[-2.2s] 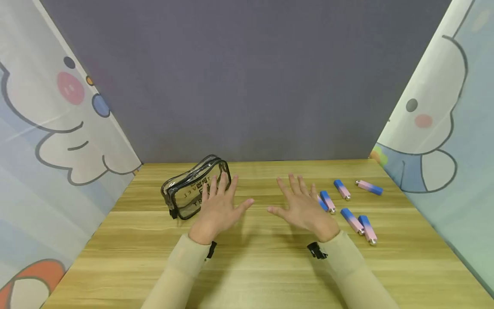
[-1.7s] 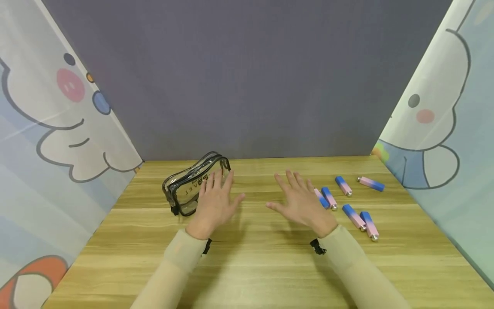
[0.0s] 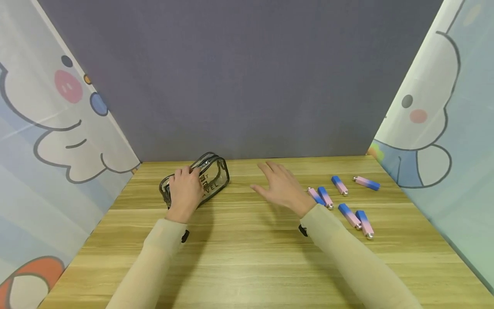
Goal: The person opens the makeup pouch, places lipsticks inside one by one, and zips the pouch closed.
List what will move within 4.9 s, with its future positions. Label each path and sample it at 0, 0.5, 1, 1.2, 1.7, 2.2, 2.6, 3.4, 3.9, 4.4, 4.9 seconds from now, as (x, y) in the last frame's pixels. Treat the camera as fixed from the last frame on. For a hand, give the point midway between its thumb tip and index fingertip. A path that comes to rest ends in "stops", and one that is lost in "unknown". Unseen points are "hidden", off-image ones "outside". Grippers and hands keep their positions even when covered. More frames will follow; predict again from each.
clear makeup pouch with black trim: (194, 181) (197, 181) (202, 182) (203, 182) (210, 182) (215, 183) (221, 183) (228, 183) (233, 182) (237, 183) (243, 184)
left hand: (194, 175) (196, 176) (200, 176) (201, 177) (206, 177) (212, 178) (217, 178) (225, 178) (229, 178) (234, 178) (234, 180)
right hand: (254, 175) (253, 171) (249, 168) (249, 168) (245, 168) (243, 167) (240, 167) (250, 168) (255, 171) (260, 174) (266, 174)

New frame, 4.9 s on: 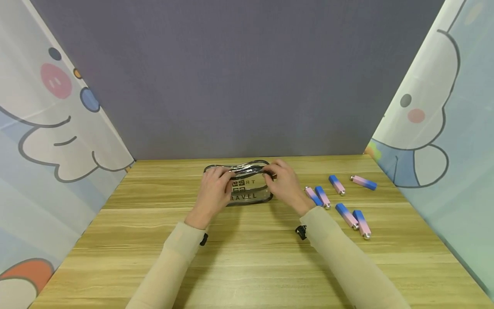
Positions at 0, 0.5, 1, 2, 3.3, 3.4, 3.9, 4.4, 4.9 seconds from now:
clear makeup pouch with black trim: (239, 184) (245, 184) (249, 184) (252, 186) stops
left hand: (230, 180) (229, 180) (226, 180) (228, 181) (222, 181) (220, 180) (215, 181) (216, 183) (217, 186)
right hand: (263, 174) (269, 175) (274, 176) (264, 180) (241, 185) stops

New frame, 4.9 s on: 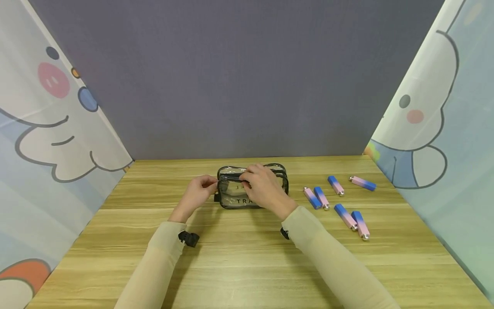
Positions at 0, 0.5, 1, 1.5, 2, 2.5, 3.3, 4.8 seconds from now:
right hand: (240, 185) (239, 185) (239, 185) (240, 186) (240, 185) (241, 186) (240, 186) (227, 186)

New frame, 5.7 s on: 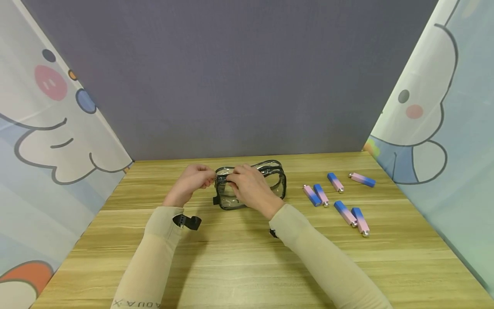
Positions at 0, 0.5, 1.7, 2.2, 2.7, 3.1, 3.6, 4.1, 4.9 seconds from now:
left hand: (212, 178) (216, 176) (221, 175) (226, 176) (226, 179) (226, 185) stops
right hand: (226, 185) (226, 185) (234, 185) (234, 185) (235, 185) (234, 185) (233, 183) (231, 180) (230, 176)

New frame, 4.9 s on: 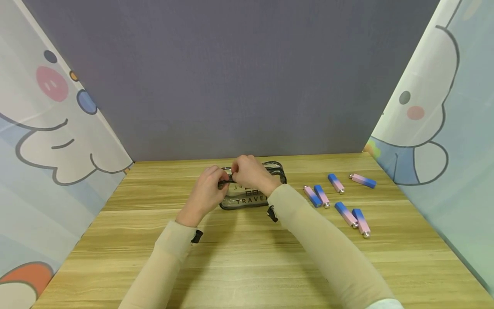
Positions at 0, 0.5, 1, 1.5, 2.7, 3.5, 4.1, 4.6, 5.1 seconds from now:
right hand: (232, 176) (231, 175) (232, 178) (235, 178) (243, 177) (249, 176) (250, 176) (252, 176) (257, 175)

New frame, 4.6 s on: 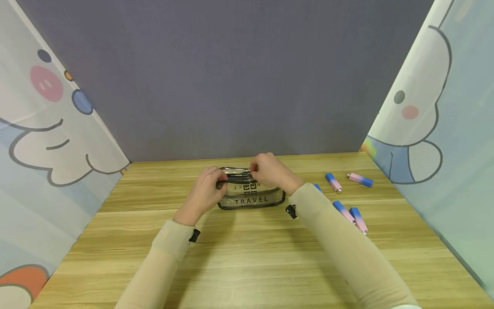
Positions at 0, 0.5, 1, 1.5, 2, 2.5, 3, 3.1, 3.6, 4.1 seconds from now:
left hand: (224, 185) (224, 185) (224, 185) (224, 185) (228, 184) (244, 184) stops
right hand: (250, 175) (255, 175) (259, 174) (261, 173) (261, 173) (261, 173) (261, 173) (261, 172) (266, 172) (269, 170)

